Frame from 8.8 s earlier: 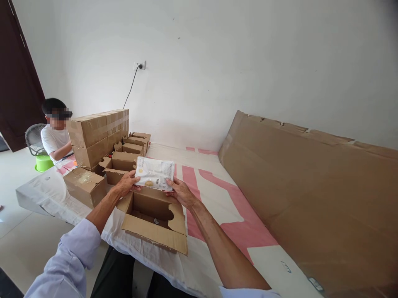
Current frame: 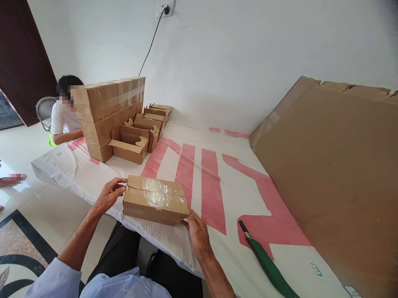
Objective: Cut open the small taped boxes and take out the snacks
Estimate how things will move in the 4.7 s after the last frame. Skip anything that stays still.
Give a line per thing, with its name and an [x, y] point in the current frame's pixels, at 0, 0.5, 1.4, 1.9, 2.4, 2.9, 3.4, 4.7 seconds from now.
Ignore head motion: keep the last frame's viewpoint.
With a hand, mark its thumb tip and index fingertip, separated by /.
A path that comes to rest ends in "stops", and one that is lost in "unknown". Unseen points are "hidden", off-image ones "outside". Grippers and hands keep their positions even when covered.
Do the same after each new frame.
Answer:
small taped cardboard box: [155, 200] [155, 201] [159, 202] [153, 194] [160, 203] [160, 204] stops
green-handled knife: [266, 262] [266, 262] [266, 262] [266, 262] [264, 242] [183, 197] [180, 193] hidden
left hand: [127, 188]/[128, 183] [130, 190]/[128, 185] [134, 191]/[133, 190] [135, 185]/[137, 181] [135, 197]/[141, 189] [134, 199]/[142, 190] [136, 199]/[146, 191] [135, 198]/[146, 188]
right hand: [186, 210]/[176, 206] [187, 210]/[176, 206] [177, 199]/[184, 188] [219, 212]/[217, 208] [259, 244]/[257, 250] [184, 197]/[179, 201] [181, 192]/[175, 196] unknown

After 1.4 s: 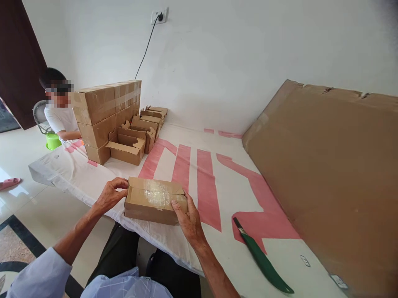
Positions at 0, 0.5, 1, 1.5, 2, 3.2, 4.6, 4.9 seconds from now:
green-handled knife: [261, 257] [261, 257] [255, 237] [177, 194] [174, 191] hidden [257, 253] [257, 253]
left hand: [131, 191]/[130, 190] [132, 185]/[134, 182] [133, 197]/[139, 190] [131, 199]/[139, 190] [134, 200]/[143, 191] [133, 198]/[143, 188] [136, 217]/[138, 175] [132, 218]/[138, 179]
right hand: [173, 198]/[180, 187] [213, 209]/[212, 206] [251, 239]/[250, 245] [178, 195]/[175, 200] [175, 190]/[170, 195] unknown

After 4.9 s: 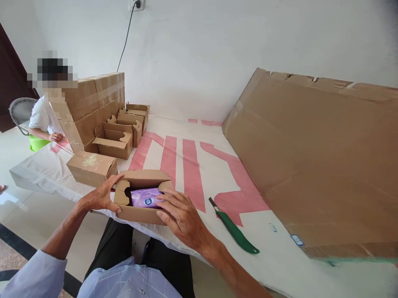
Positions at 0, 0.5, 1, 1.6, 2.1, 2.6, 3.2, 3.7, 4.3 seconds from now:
small taped cardboard box: [144, 199] [150, 200] [150, 202] [150, 201] [155, 204] [149, 199] stops
purple snack packet: [147, 198] [147, 198] [147, 198] [149, 197] [161, 178] [159, 175] [154, 155] stops
left hand: [122, 213]/[126, 174] [125, 212]/[127, 173] [126, 212]/[127, 173] [126, 213]/[126, 172] [128, 205]/[128, 171] [149, 189]/[148, 165] [144, 165]/[142, 152] [144, 163]/[145, 151] [144, 163]/[146, 153]
right hand: [158, 211]/[153, 207] [175, 197]/[179, 202] [173, 202]/[168, 199] [165, 203]/[161, 198] [176, 175]/[171, 170] [171, 165]/[167, 163] [163, 161]/[157, 152] stops

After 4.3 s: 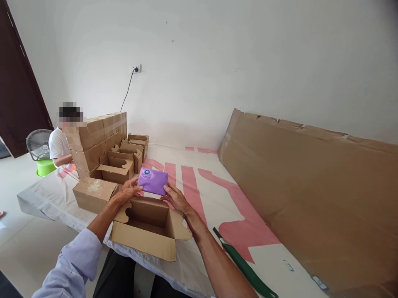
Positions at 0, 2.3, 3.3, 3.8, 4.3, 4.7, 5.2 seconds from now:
small taped cardboard box: [147, 224] [147, 224] [150, 229] [145, 229] [150, 218] [150, 204] [137, 198]
purple snack packet: [153, 181] [182, 190] hidden hidden [127, 174] stops
small taped cardboard box: [96, 195] [105, 195] [89, 192] stops
left hand: [146, 189]/[148, 179] [120, 189]/[118, 187] [124, 229]/[128, 212] [112, 236]/[125, 217] [126, 219]/[126, 211] [134, 225]/[134, 207] [111, 213]/[111, 214]
right hand: [162, 186]/[158, 180] [186, 200]/[185, 194] unknown

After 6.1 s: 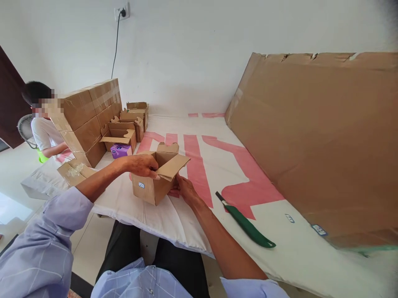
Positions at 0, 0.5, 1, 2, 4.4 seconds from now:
small taped cardboard box: [157, 176] [155, 176] [151, 187] [146, 186] [120, 149]
left hand: [157, 179]/[150, 179] [149, 188]/[146, 189] [120, 199]/[135, 194] [121, 200]/[121, 183] [131, 159]/[121, 156]
right hand: [174, 171]/[171, 179] [171, 177]/[168, 182] [174, 180]/[169, 178] [170, 182]/[169, 188] [168, 188]/[165, 187]

